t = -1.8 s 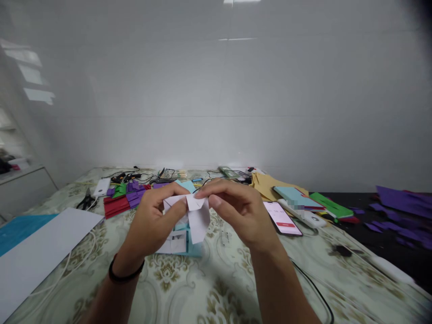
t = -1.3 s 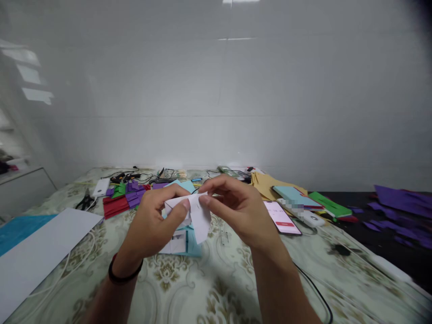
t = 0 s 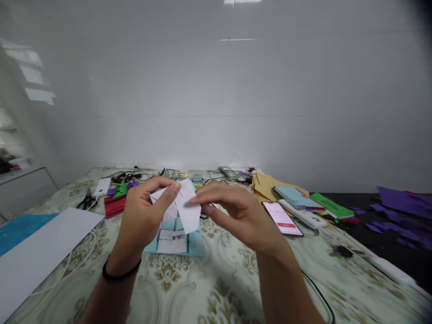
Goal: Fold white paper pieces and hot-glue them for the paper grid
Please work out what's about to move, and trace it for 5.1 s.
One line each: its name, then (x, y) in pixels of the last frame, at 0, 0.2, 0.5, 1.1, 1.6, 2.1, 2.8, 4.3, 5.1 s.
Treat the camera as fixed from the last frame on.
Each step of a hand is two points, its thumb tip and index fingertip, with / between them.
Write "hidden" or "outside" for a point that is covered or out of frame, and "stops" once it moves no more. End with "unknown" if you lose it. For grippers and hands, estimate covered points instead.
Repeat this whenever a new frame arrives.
folded white paper piece: (181, 204) (182, 205) (186, 204) (191, 206) (189, 199) (189, 200) (189, 199) (188, 207) (193, 213)
left hand: (178, 186)/(180, 195) (179, 188)/(180, 198) (188, 193)/(186, 197) (197, 203)/(197, 200) (194, 197)/(190, 192) (197, 200)/(193, 196) (198, 201)/(194, 195) (196, 201)/(195, 197) (198, 204)/(196, 205)
right hand: (200, 205)/(186, 202) (192, 223)/(184, 219) (194, 211)/(198, 214) (193, 208)/(200, 195) (201, 198)/(202, 202) (197, 197)/(203, 204) (195, 198)/(201, 203) (196, 194)/(199, 200) (193, 205)/(200, 207)

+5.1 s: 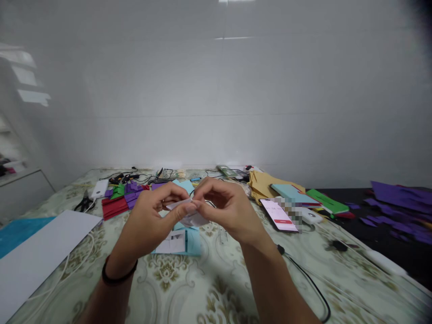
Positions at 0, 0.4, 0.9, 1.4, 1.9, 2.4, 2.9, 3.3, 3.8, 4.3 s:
folded white paper piece: (189, 212) (182, 213) (179, 203) (183, 213) (180, 211) (178, 205) (183, 194) (190, 195) (192, 202) (192, 208)
left hand: (194, 203)/(192, 204) (183, 196)/(184, 206) (171, 188)/(173, 192) (184, 205)/(190, 210) (182, 203)/(187, 210) (176, 197)/(177, 202) (185, 193)/(185, 199) (199, 203)/(200, 198) (193, 198)/(193, 200) (193, 201)/(194, 205)
right hand: (189, 204)/(195, 206) (184, 213)/(198, 208) (187, 198)/(192, 202) (190, 205)/(193, 208) (196, 207)/(199, 208) (209, 203)/(210, 203) (192, 201)/(197, 207) (199, 190)/(204, 193) (196, 194)/(200, 197) (194, 203)/(201, 206)

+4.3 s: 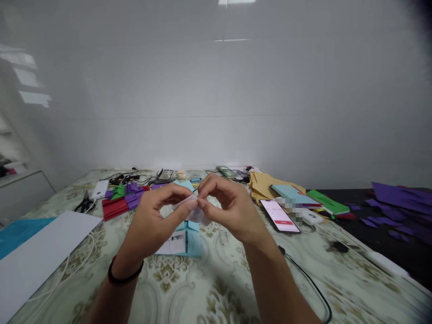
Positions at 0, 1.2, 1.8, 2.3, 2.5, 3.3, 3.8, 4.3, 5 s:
folded white paper piece: (192, 209) (180, 204) (186, 207) (179, 268) (181, 280) (177, 278) (176, 281) (179, 278) (184, 284)
black hot glue gun: hidden hidden hidden (265, 249) (270, 248) (261, 254) (220, 278) (220, 283) (218, 280)
left hand: (194, 201)/(195, 206) (186, 199)/(187, 205) (190, 204)/(191, 209) (183, 262)/(186, 251) (187, 279)/(190, 257) (177, 270)/(184, 263) (175, 267)/(184, 268) (179, 272)/(186, 265) (180, 272)/(183, 282)
right hand: (195, 203)/(202, 206) (200, 202)/(202, 204) (198, 198)/(199, 204) (260, 247)/(275, 265) (265, 258)/(279, 268) (251, 267)/(257, 271) (206, 283)/(214, 289) (207, 289)/(216, 297) (205, 286)/(216, 296)

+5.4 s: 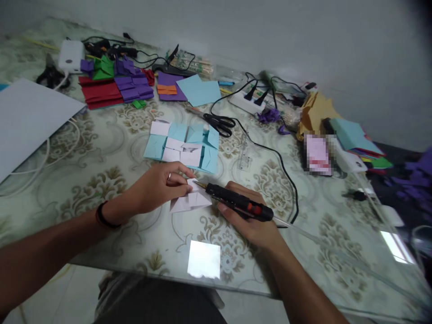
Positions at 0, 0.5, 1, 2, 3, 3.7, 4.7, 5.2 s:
folded white paper piece: (190, 196) (188, 198) (185, 206) (187, 205) (186, 197) (187, 193) (188, 197) (189, 198)
black hot glue gun: (238, 202) (232, 203) (223, 205) (227, 205) (235, 201) (235, 199) (225, 203) (227, 202)
left hand: (193, 190)/(193, 182) (186, 191)/(184, 184) (185, 194)/(186, 189) (185, 194)/(187, 188) (183, 187)/(183, 182) (183, 183)/(183, 178) (185, 185)/(187, 180) (185, 185)/(187, 180)
right hand: (217, 203)/(231, 213) (214, 206)/(228, 214) (210, 207)/(221, 216) (212, 206)/(228, 217) (220, 201)/(237, 214) (220, 200)/(234, 211) (212, 206)/(227, 214) (215, 204)/(232, 212)

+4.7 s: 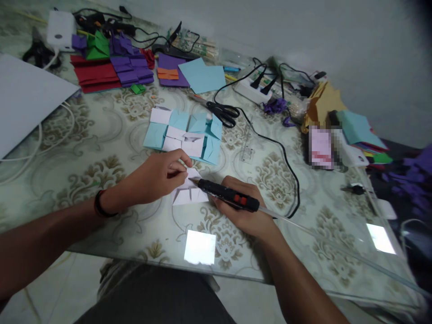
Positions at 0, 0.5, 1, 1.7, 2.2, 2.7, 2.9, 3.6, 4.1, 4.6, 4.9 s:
black hot glue gun: (227, 194) (230, 194) (233, 193) (232, 193) (248, 186) (278, 161) (274, 164) (285, 166) stops
left hand: (186, 176)/(188, 171) (186, 176)/(189, 171) (187, 176)/(190, 172) (185, 176)/(189, 170) (183, 173)/(184, 170) (188, 176)/(185, 170) (190, 177)/(187, 170) (192, 178)/(196, 173) (197, 186)/(196, 174) stops
right hand: (214, 197)/(228, 206) (217, 195)/(233, 204) (219, 194)/(235, 203) (218, 193)/(232, 203) (223, 187)/(236, 195) (274, 159)/(266, 171) (279, 167)/(288, 188) (210, 187)/(213, 194) (203, 189)/(206, 191) (211, 183)/(208, 198) (215, 181)/(213, 188)

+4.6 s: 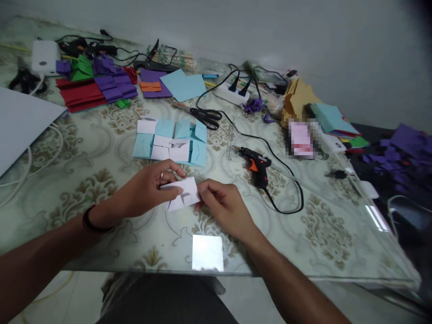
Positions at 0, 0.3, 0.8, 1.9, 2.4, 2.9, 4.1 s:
folded white paper piece: (182, 193) (181, 193) (181, 197) (181, 194) (182, 201) (182, 211) (181, 203)
left hand: (184, 192)/(183, 180) (183, 190)/(182, 178) (182, 194)/(184, 183) (182, 191)/(182, 179) (184, 198)/(185, 184) (186, 207)/(188, 194) (184, 200)/(188, 189)
right hand: (198, 186)/(197, 200) (200, 183)/(200, 190) (196, 188)/(197, 200) (231, 163)/(228, 180) (216, 176)/(215, 176) (197, 194)/(185, 196) (186, 201)/(189, 200)

